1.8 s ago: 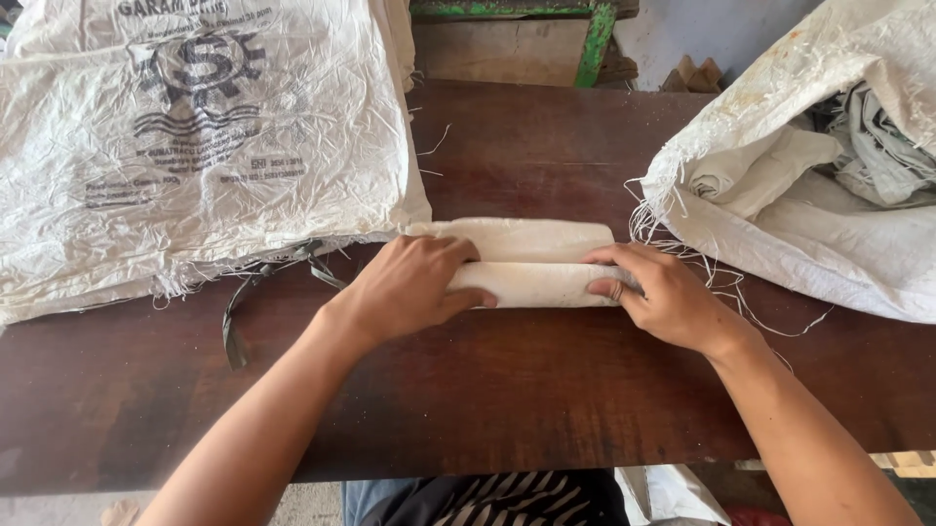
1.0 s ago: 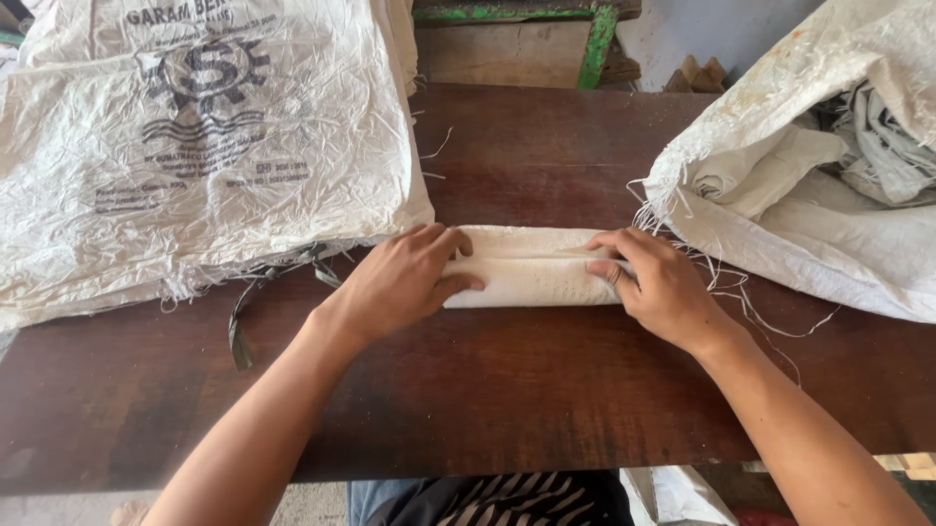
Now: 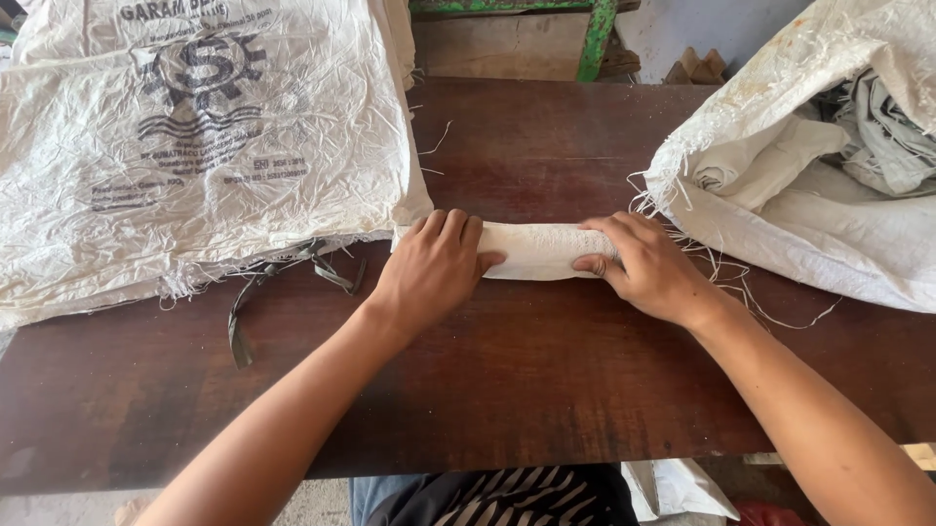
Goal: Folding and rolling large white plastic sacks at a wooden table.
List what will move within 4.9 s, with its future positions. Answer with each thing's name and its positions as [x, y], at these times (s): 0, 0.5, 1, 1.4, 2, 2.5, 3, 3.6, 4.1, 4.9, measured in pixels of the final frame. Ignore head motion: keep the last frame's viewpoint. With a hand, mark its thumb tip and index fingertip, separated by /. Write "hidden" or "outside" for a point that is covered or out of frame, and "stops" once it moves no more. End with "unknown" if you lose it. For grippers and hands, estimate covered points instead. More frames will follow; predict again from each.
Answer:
rolled plain white sack: [526, 251] [525, 247] [526, 265] [525, 265] [524, 265] [533, 290] [847, 271] [877, 173] [839, 142] [818, 157]
open white sack with frayed rim, holding rolled sacks: [822, 164] [822, 164] [822, 164] [822, 164] [822, 164] [822, 164] [822, 164] [822, 164] outside outside
left hand: [502, 254]/[469, 236] [504, 242]/[470, 222] [499, 301]/[467, 233] [506, 299]/[470, 240] [507, 294]/[484, 227] [513, 318]/[486, 250] [499, 282]/[485, 185] [718, 230]/[669, 123] [713, 193]/[704, 166] [688, 182]/[677, 173]
right hand: [577, 269]/[582, 229] [563, 289]/[572, 216] [567, 295]/[576, 241] [569, 310]/[560, 238] [565, 300]/[570, 233] [585, 332]/[557, 283] [866, 343]/[895, 281] [872, 183]/[884, 153] [755, 183]/[805, 156] [707, 204]/[751, 155]

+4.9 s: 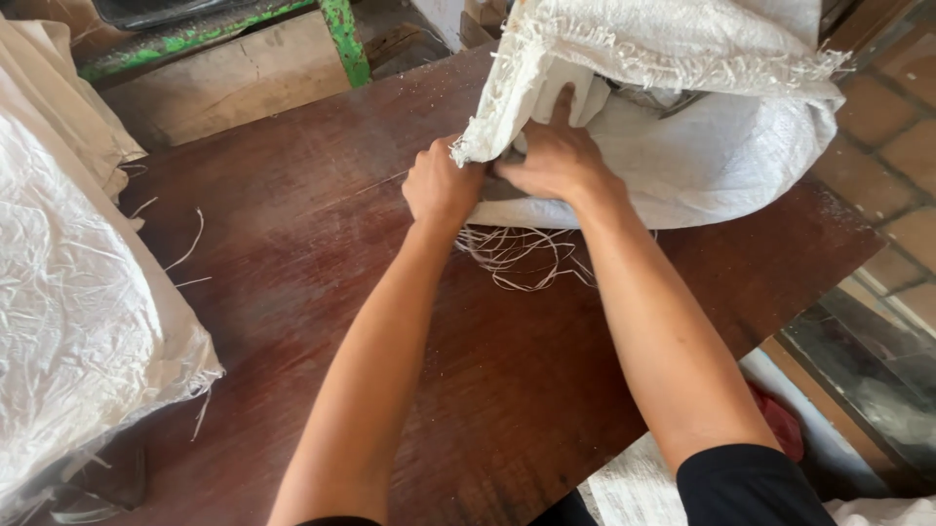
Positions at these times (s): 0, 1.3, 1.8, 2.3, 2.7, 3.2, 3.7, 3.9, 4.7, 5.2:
rolled plain white sack: [563, 99] hidden [495, 134] stops
white Garam Beryodium sack with gear logo: [73, 300] outside outside outside outside outside outside outside outside [12, 474]
open white sack with frayed rim, holding rolled sacks: [658, 91] [151, 344] stops
left hand: [475, 156]/[463, 148] [132, 386]/[35, 319] [94, 357]/[83, 330] [88, 376]/[37, 351] [158, 395]/[112, 362] [127, 358]/[133, 340] outside outside outside outside
right hand: [506, 166]/[527, 99] [467, 210]/[502, 173] [227, 352]/[252, 345] [179, 266]/[186, 273] [347, 185]/[342, 178] [297, 307]/[275, 290] [366, 256]/[374, 214] [389, 237]/[387, 197] [383, 334]/[345, 284] [438, 351]/[403, 327]

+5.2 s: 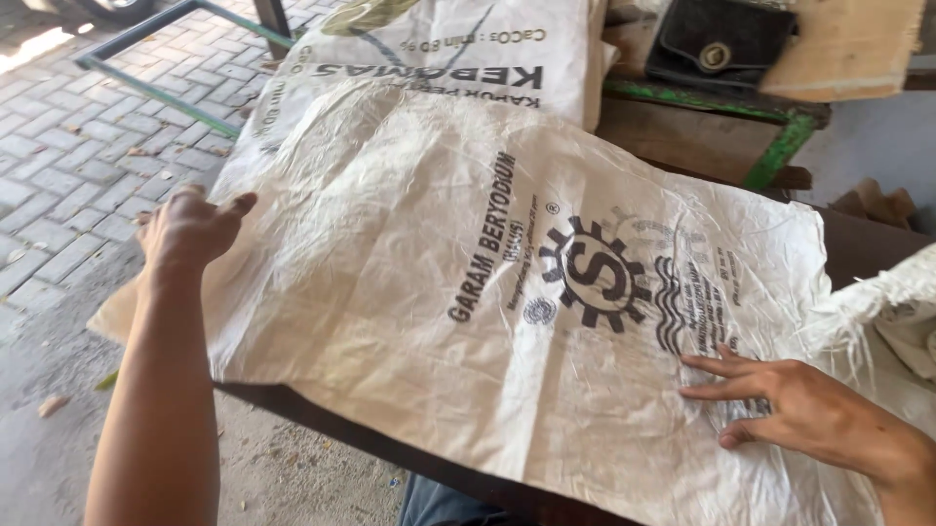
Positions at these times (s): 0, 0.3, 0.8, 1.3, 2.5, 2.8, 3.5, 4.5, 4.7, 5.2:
white Garam Beryodium sack with gear logo: [475, 278] [469, 279] [469, 277] [456, 265] [694, 366] [674, 357] [646, 354] [643, 353] [634, 354] [628, 353]
left hand: [253, 195]/[195, 192] [246, 201]/[230, 207] [219, 168]/[212, 169] [215, 30]/[223, 53] [686, 153]/[678, 158] [545, 240]/[513, 219] [512, 255]/[494, 234] [510, 252]/[489, 223] [509, 254]/[488, 217] [511, 264]/[489, 207]
right hand: [714, 446]/[682, 400] [717, 378]/[708, 347] [701, 392]/[694, 332] [726, 360]/[731, 300] [835, 342]/[894, 298] [846, 328]/[865, 318] [808, 342]/[855, 311] [781, 350]/[841, 323] [773, 362]/[818, 320] [769, 368]/[814, 317]

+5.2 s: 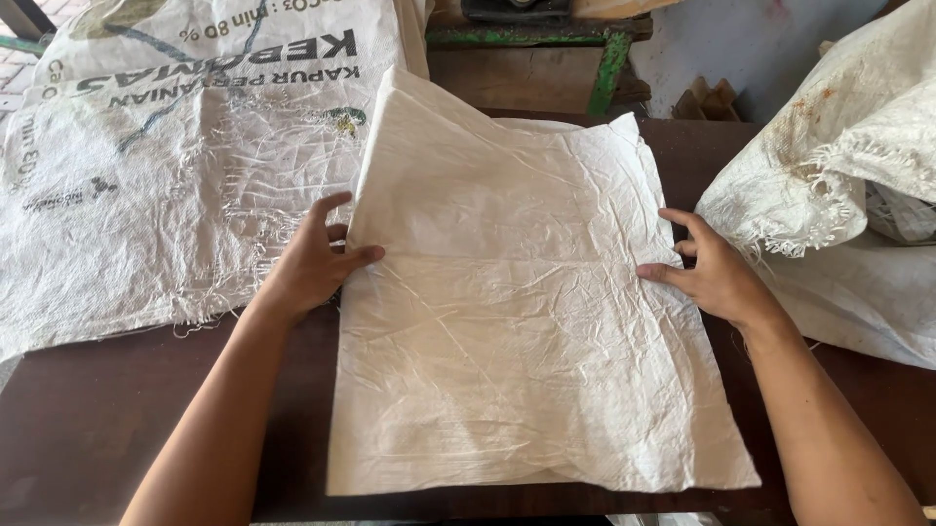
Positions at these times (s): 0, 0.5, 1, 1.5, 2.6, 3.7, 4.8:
white Garam Beryodium sack with gear logo: [519, 300] [521, 295] [514, 255] [521, 263] [513, 352] [505, 325] [449, 301]
left hand: [382, 251]/[347, 199] [373, 237]/[358, 218] [350, 232]/[349, 212] [340, 233]/[343, 222] [438, 338]/[450, 251] [410, 283]/[380, 241] [389, 259]/[382, 248]
right hand: [637, 273]/[664, 215] [636, 256]/[677, 215] [645, 247]/[647, 236] [647, 246]/[658, 212] [607, 378]/[576, 266] [603, 285]/[606, 248] [686, 199]/[768, 145]

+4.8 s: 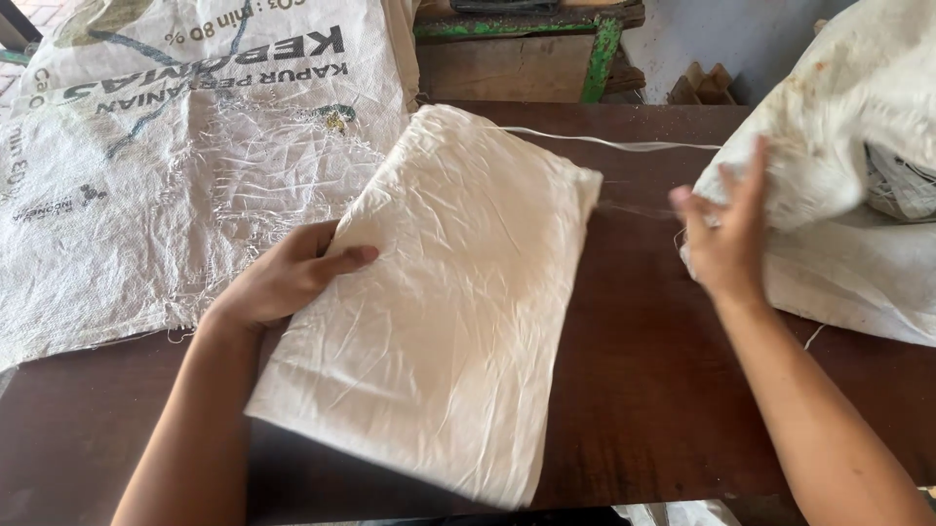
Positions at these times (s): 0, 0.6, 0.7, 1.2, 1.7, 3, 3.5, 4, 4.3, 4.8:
white Garam Beryodium sack with gear logo: [439, 300] [492, 293] [494, 292] [494, 300] [488, 293] [481, 223] [485, 216] [479, 216] stops
open white sack with frayed rim, holding rolled sacks: [834, 175] [812, 180] [818, 185] stops
left hand: [376, 257]/[370, 246] [407, 269]/[395, 299] [402, 260]/[392, 286] [400, 253]/[395, 253] [367, 285]/[424, 237] [395, 248]/[382, 283] [395, 232]/[370, 233] [383, 230]/[367, 234] [381, 243]/[360, 218] [377, 239]/[367, 218]
right hand: [679, 193]/[760, 137] [829, 198]/[837, 175] [777, 250]/[798, 218] [686, 263]/[666, 235] [596, 297]/[567, 272] [575, 247]/[588, 275] [574, 244]/[588, 265] [554, 269]/[555, 232] [551, 271]/[554, 237] [546, 278]/[555, 242]

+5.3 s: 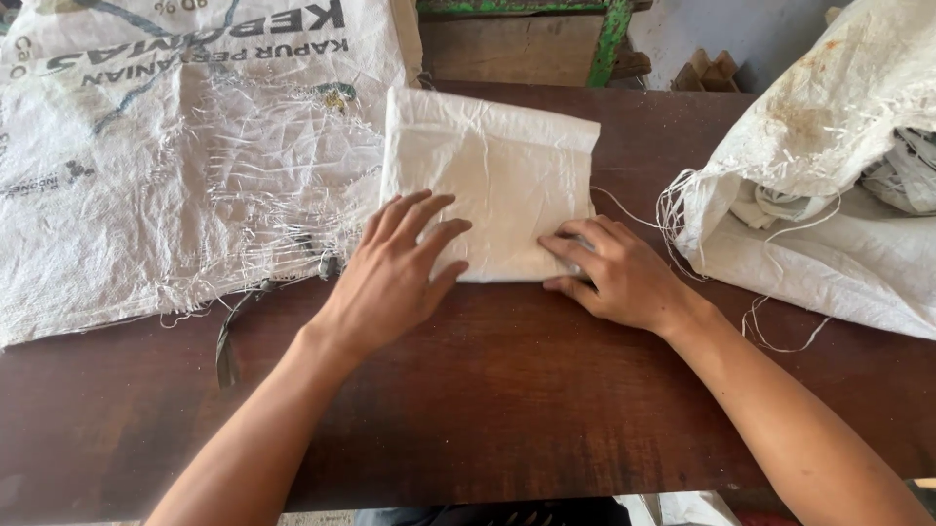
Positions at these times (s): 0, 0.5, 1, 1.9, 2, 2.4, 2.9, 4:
white Garam Beryodium sack with gear logo: [490, 190] [524, 184] [544, 207] [523, 221] [521, 221] [519, 217] [529, 208] [519, 209]
open white sack with frayed rim, holding rolled sacks: [834, 164] [834, 164] [834, 164] [834, 164] [834, 164] [834, 164] [834, 164] [817, 175]
left hand: [462, 268]/[460, 220] [466, 283]/[471, 224] [449, 278]/[465, 228] [478, 313]/[502, 250] [478, 307]/[501, 250] [477, 313]/[491, 247] [445, 243]/[451, 243] [420, 221]/[434, 220]
right hand: [545, 297]/[540, 245] [526, 309]/[520, 281] [580, 258]/[575, 241] [572, 304]/[550, 281] [578, 308]/[548, 266] [581, 267]/[569, 245] [560, 296]/[567, 288] [701, 229]/[723, 231]

